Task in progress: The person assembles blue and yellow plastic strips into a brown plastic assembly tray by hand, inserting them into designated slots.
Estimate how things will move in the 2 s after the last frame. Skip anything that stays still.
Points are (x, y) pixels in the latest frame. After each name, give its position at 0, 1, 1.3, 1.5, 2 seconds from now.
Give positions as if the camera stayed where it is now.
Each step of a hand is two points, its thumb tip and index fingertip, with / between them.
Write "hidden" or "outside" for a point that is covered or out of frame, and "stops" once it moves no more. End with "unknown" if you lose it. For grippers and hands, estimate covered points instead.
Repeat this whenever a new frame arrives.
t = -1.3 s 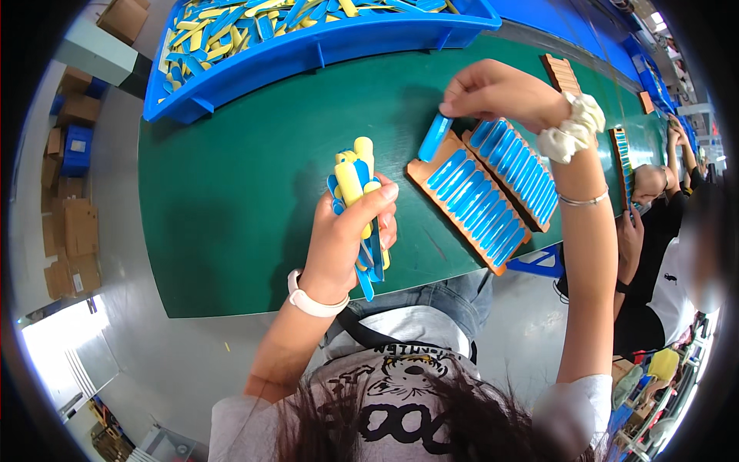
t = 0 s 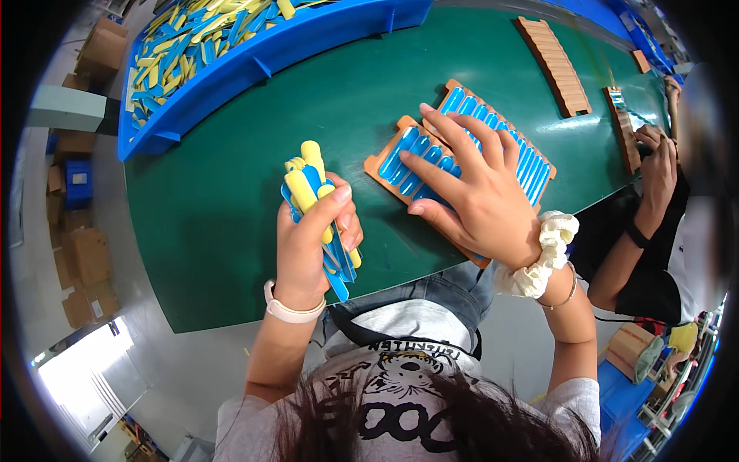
right hand: (417, 211)/(419, 166) (431, 250)/(441, 199) (426, 247)/(437, 199) (430, 240)/(441, 190) (466, 265)/(531, 199)

